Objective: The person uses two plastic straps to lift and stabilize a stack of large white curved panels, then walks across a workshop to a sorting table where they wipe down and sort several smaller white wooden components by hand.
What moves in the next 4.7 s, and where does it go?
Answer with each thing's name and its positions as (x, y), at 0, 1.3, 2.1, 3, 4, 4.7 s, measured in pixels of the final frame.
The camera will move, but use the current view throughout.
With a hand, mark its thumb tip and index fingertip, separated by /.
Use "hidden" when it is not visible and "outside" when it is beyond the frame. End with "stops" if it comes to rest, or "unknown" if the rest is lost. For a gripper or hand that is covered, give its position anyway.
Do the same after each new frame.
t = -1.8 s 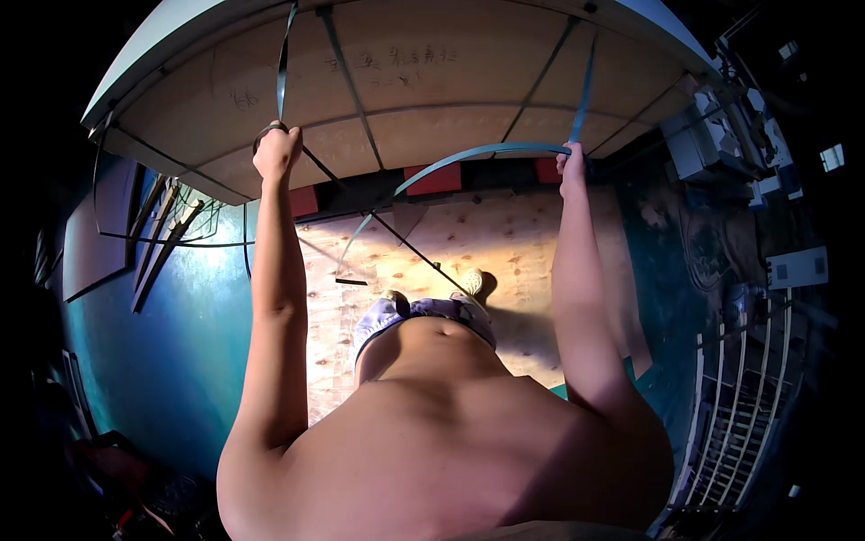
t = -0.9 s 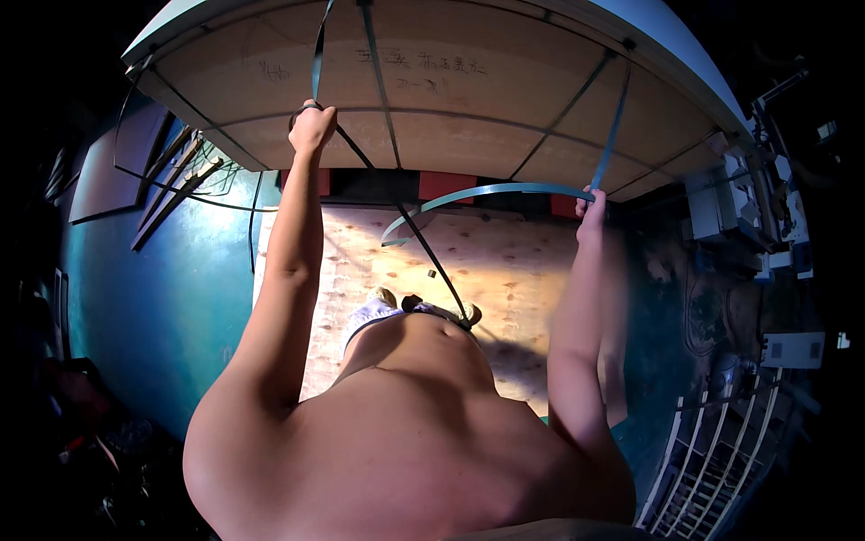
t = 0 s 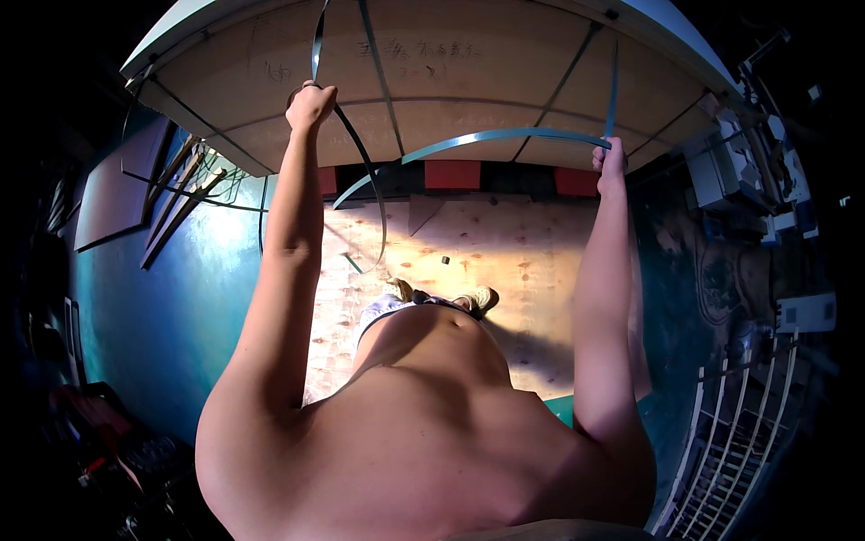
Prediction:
dark plastic packing strap: (315, 83) (324, 83) (327, 83) (324, 83) (312, 82) (335, 83)
right hand: (610, 137)/(602, 142) (605, 138)/(606, 146) (613, 137)/(600, 142) (602, 143)/(604, 149) (597, 148)/(608, 151) (600, 140)/(595, 144)

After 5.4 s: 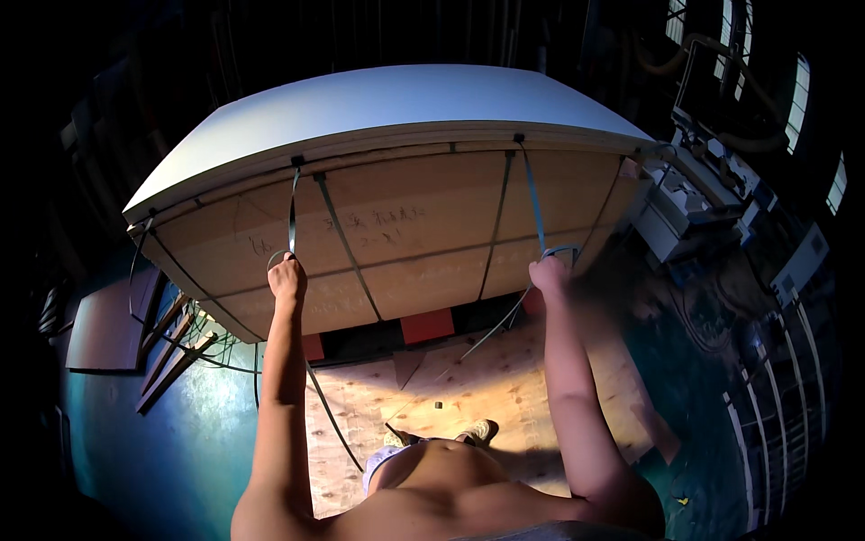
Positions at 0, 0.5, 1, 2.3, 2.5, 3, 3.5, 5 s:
dark plastic packing strap: (291, 252) (295, 254) (305, 256) (296, 260) (302, 259) (303, 256) (295, 260) (321, 250)
blue plastic packing strap: (545, 253) (549, 251) (538, 262) (538, 263) (542, 266) (551, 251) (550, 257) (540, 273)
left hand: (290, 262)/(289, 264) (303, 262)/(298, 266) (310, 261)/(311, 266) (301, 269)/(297, 277) (308, 271)/(299, 277) (309, 264)/(300, 270) (293, 267)/(288, 271) (335, 272)/(313, 265)
right hand: (536, 263)/(542, 262) (541, 260)/(545, 263) (534, 258)/(530, 265) (530, 265)/(538, 268) (532, 261)/(532, 269) (538, 255)/(538, 265) (536, 265)/(547, 262) (523, 280)/(526, 282)

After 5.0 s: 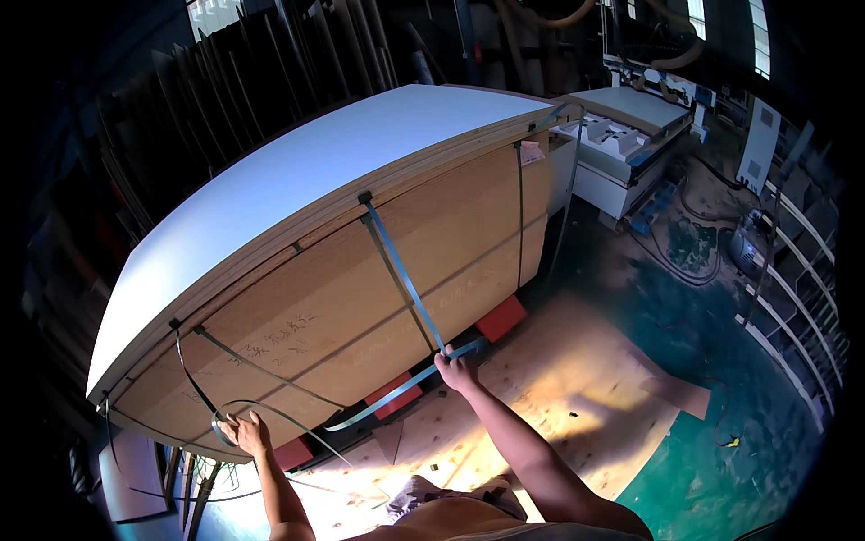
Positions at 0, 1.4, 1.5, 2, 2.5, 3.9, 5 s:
dark plastic packing strap: (216, 414) (284, 266) (284, 266) hidden hidden hidden hidden
blue plastic packing strap: (445, 353) (554, 171) (554, 171) (554, 171) (554, 171) hidden hidden
left hand: (253, 411)/(233, 411) (465, 295)/(455, 303) (492, 282)/(476, 281) (599, 267)/(597, 268) (609, 179)/(605, 179) (536, 146)/(528, 149) (471, 151)/(469, 157)
right hand: (439, 355)/(446, 353) (654, 365)/(653, 367) (664, 345)/(663, 347) (669, 264)/(669, 264) (670, 251)/(671, 255) (544, 157)/(539, 160) (513, 137)/(508, 138)

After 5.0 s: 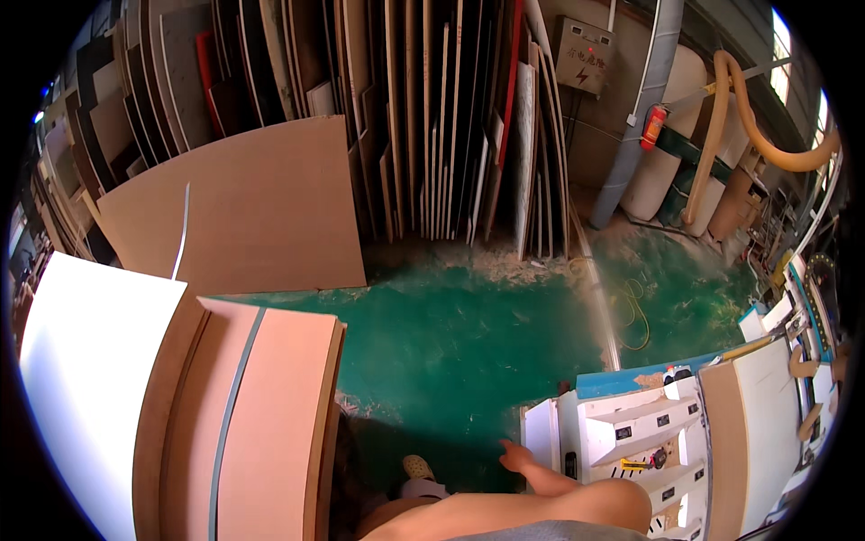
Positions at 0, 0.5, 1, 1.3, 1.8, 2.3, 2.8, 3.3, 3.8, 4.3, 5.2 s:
left hand: (289, 496)/(294, 490) (268, 408)/(274, 405) (309, 361)/(309, 362) (364, 350)/(351, 347) (388, 239)/(380, 237) (364, 249)/(362, 250) (360, 235)/(357, 237) (368, 232)/(365, 232) (372, 238)/(371, 242) (376, 218)/(374, 223) (470, 211)/(467, 211)
right hand: (501, 458)/(501, 441) (389, 326)/(366, 316) (401, 248)/(390, 243) (526, 308)/(530, 310) (485, 219)/(487, 219) (448, 109)/(455, 102) (472, 73)/(479, 73) (475, 84)/(480, 88) (475, 214)/(479, 217) (482, 231)/(486, 231) (510, 306)/(510, 312)

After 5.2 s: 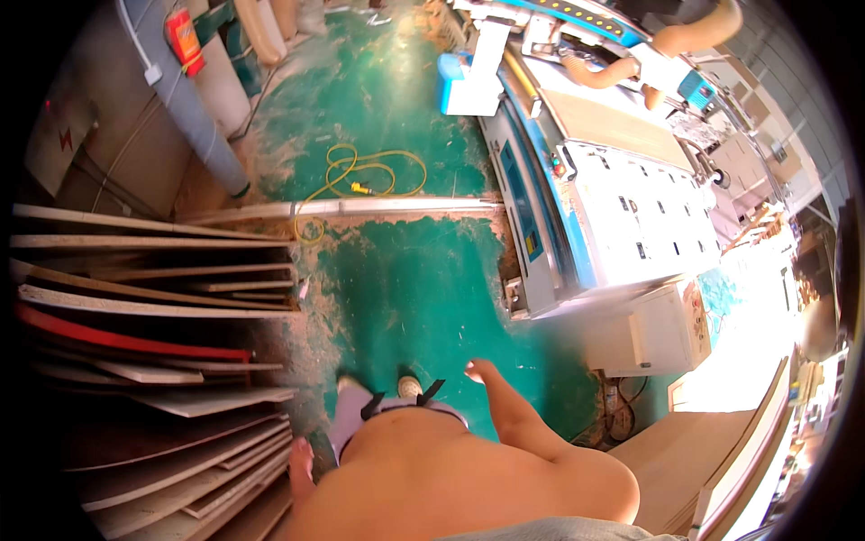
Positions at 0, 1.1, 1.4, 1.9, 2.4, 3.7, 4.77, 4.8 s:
left hand: (309, 439)/(310, 444) (303, 194)/(304, 196) (310, 151)/(309, 152) (317, 131)/(316, 137) (326, 48)/(324, 49) (369, 7)/(368, 9) outside outside
right hand: (464, 370)/(467, 368) (491, 291)/(495, 292) (448, 124)/(449, 126) (424, 87)/(426, 90) (423, 104)/(425, 107) (430, 35)/(432, 37) outside outside

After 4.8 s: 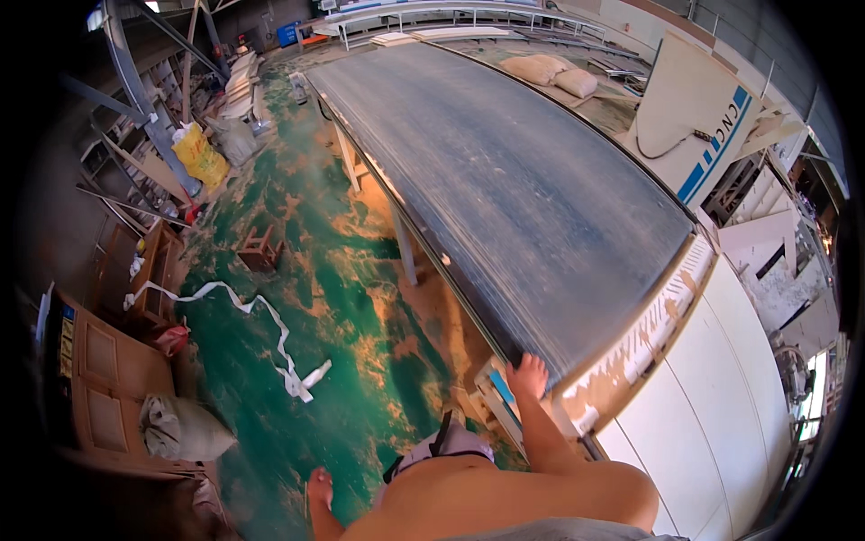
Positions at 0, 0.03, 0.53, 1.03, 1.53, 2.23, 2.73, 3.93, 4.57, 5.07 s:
long white label strip: (243, 306) (243, 306) (243, 306) (243, 306) (243, 306) (243, 306) (243, 306) (243, 306) (184, 277) (147, 224)
small white label roll: (130, 300) (130, 300) (130, 300) (130, 300) (130, 300) (130, 300) (130, 300) (131, 306) (155, 258) (157, 229)
left hand: (327, 474)/(323, 467) (329, 476)/(325, 470) (313, 491)/(313, 492) (220, 384)/(219, 378) (230, 474)/(234, 474) (141, 366)/(142, 367) (134, 313)/(136, 315) (133, 299)/(130, 306) (154, 259)/(156, 257) (150, 230)/(151, 225)
right hand: (509, 364)/(525, 357) (509, 366)/(525, 359) (522, 371)/(542, 364) (362, 346)/(365, 341) (278, 278)/(283, 274) (221, 288)/(228, 286) (183, 256)/(188, 255) (166, 242)/(170, 243) (154, 257)/(162, 253) (159, 233)/(166, 230)

